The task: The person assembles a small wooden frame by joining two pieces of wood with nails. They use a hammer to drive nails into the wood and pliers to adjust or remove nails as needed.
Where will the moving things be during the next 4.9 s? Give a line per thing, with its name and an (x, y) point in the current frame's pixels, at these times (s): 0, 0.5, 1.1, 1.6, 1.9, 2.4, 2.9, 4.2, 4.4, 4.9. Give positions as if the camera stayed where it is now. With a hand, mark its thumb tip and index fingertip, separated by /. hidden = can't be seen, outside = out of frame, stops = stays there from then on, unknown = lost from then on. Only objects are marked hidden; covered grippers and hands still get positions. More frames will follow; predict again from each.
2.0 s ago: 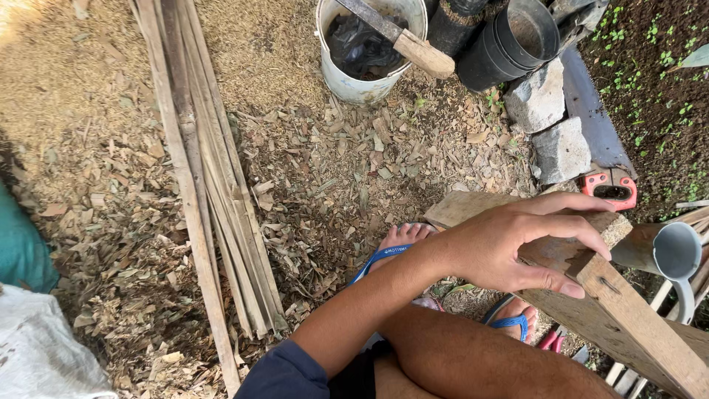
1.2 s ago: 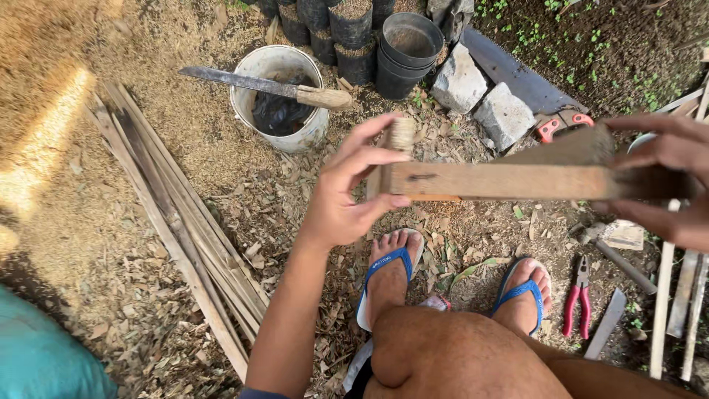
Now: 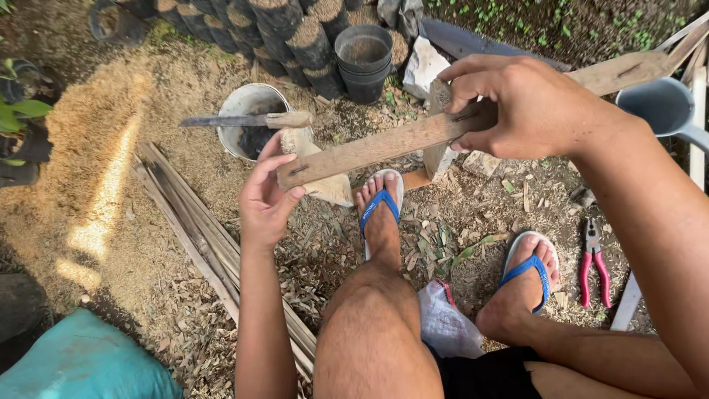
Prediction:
long wooden slat with nails: (471, 120) (485, 129) (477, 135) (476, 138) (454, 144) (473, 149) (516, 150) (503, 156) (512, 153) (524, 148)
red-handled pliers: (594, 260) (594, 260) (594, 260) (594, 260) (594, 260) (591, 267) (623, 247) (514, 263) (497, 275) (485, 289)
left hand: (306, 190)/(292, 159) (384, 173)/(363, 130) (446, 117)/(430, 114) (447, 120)/(431, 122) (451, 137)/(418, 142) (463, 163)/(427, 165) (479, 180)/(472, 152) (449, 223)/(426, 211) (433, 235)/(415, 233) (433, 237)/(424, 230)
right hand: (466, 144)/(464, 115) (472, 157)/(468, 132) (505, 161)/(501, 97) (622, 127)/(640, 126) (630, 186)/(631, 189) (563, 271)/(594, 265) (601, 262)/(601, 268) (509, 293)/(522, 281) (490, 302)/(495, 287) (477, 315)/(472, 296)

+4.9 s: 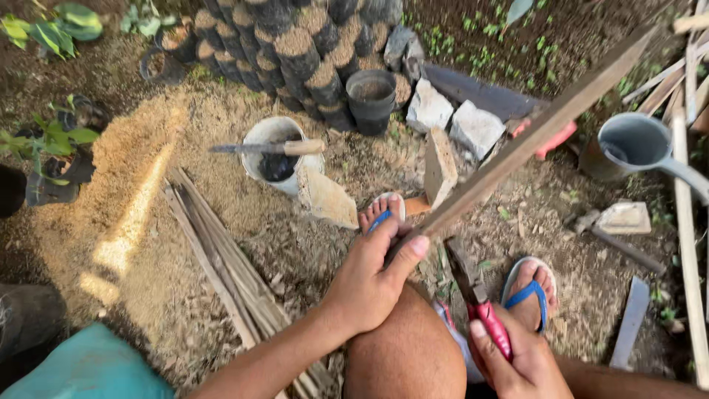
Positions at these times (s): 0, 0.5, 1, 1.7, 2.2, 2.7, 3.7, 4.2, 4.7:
long wooden slat with nails: (498, 168) (516, 190) (539, 226) (534, 199) (515, 174) (340, 23) (445, 122) (374, 68) (450, 89)
red-handled pliers: (479, 305) (471, 312) (519, 305) (501, 316) (452, 288) (558, 255) (482, 279) (472, 305) (477, 291)
left hand: (422, 243)/(417, 240) (446, 252)/(432, 235) (485, 269)/(458, 217) (446, 251)/(429, 214) (423, 237)/(409, 205) (357, 77)/(401, 82) (423, 207)/(465, 186) (336, 52)/(408, 84) (436, 143)/(476, 152)
right hand: (472, 331)/(469, 314) (463, 332)/(458, 313) (522, 326)/(503, 314) (488, 343)/(479, 342) (449, 313)/(438, 300) (539, 262)/(524, 245) (494, 294)/(476, 295) (483, 324)/(477, 347) (494, 315)/(475, 320)

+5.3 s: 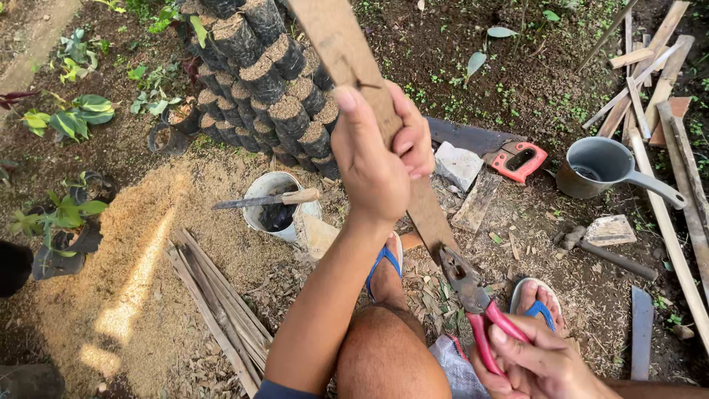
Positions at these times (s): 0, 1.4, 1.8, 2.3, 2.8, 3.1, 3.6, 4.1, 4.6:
long wooden slat with nails: (371, 105) (562, 202) (581, 315) (499, 246) (493, 270) (498, 281) (503, 283) (513, 282) (512, 279)
red-handled pliers: (481, 308) outside outside (636, 267) (683, 340) (639, 252) (661, 232) (639, 246) (654, 266)
hammer: (609, 255) (609, 255) (609, 255) (588, 265) (620, 323) (627, 300) (627, 300) (627, 300) (616, 300)
left hand: (340, 97)/(406, 123) outside/(691, 230) (640, 329)/(611, 308) (540, 240)/(527, 249) (549, 256)/(538, 269) (556, 263)/(541, 275) (559, 264)/(542, 279) (564, 263)/(548, 279) (564, 260)/(548, 277)
right hand: (498, 330)/(482, 346) outside outside (598, 305)/(619, 309) (647, 369)/(653, 381) (619, 288)/(629, 301) (628, 262)/(628, 268) (618, 283)/(627, 283) (594, 331)/(619, 325)

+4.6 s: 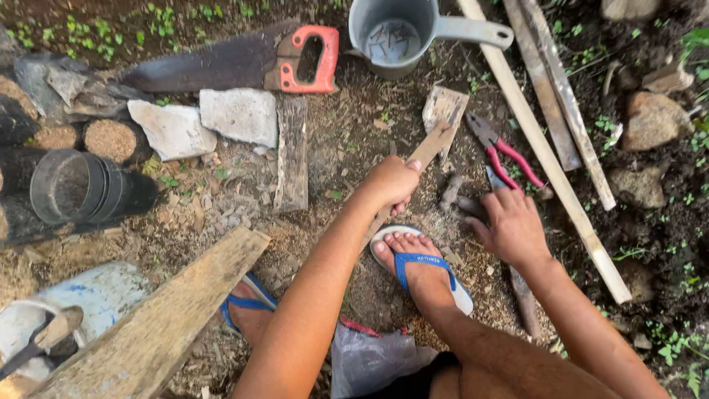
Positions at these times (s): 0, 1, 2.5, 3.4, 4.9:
hammer: (474, 207) (525, 110) (491, 138) (497, 137) (552, 128)
right hand: (472, 217)/(491, 199) (503, 124)/(503, 107) (486, 141)/(492, 114) (492, 142)/(498, 113) (532, 134)/(532, 108)

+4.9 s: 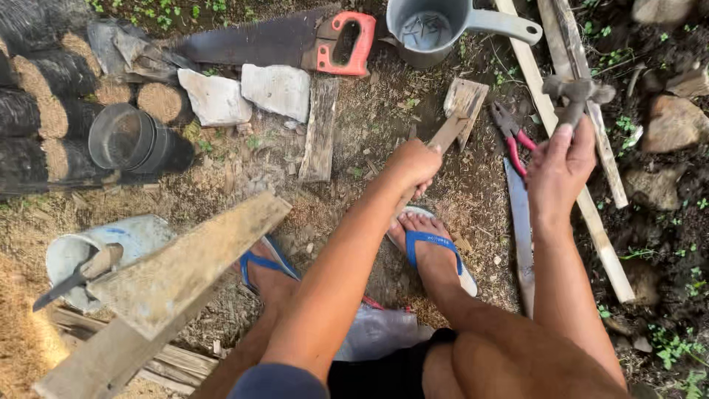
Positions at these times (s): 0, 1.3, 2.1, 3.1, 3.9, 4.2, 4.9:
long wooden slat with nails: (401, 205) (396, 220) (407, 222) (469, 118) (556, 154) stops
hammer: (569, 115) (504, 146) (502, 135) (470, 190) (593, 207) (572, 194) (605, 155)
left hand: (440, 146)/(431, 169) (431, 148)/(436, 179) (436, 152)/(440, 183) (446, 186)/(447, 179) (500, 165)/(484, 160) (508, 180)/(487, 160) (511, 177)/(483, 163)
right hand: (552, 127)/(555, 104) (503, 148)/(503, 142) (504, 137)/(495, 137) (433, 205)/(455, 194) (576, 212)/(577, 207) (572, 201)/(583, 185) (603, 171)/(607, 158)

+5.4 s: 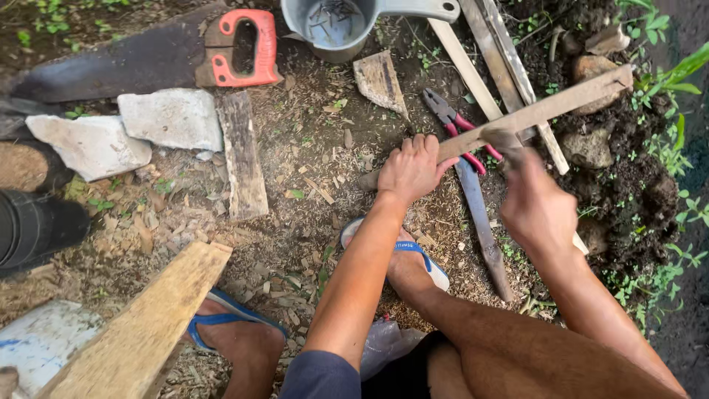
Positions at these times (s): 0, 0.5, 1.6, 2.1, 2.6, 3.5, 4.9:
long wooden slat with nails: (498, 129) (496, 116) (497, 120) (497, 121) (499, 119) (527, 115) (500, 122)
hammer: (515, 160) (533, 155) (539, 149) (493, 184) (502, 159) (551, 176) (496, 166)
left hand: (456, 159)/(425, 150) (452, 153)/(422, 145) (455, 154)/(424, 146) (455, 155)/(426, 145) (454, 156)/(425, 145) (449, 166)/(446, 193) (457, 154)/(435, 144)
right hand: (531, 169)/(535, 145) (545, 166)/(544, 139) (545, 165)/(538, 141) (516, 184)/(506, 165) (527, 185)/(523, 162) (555, 188)/(558, 155) (507, 180)/(506, 150)

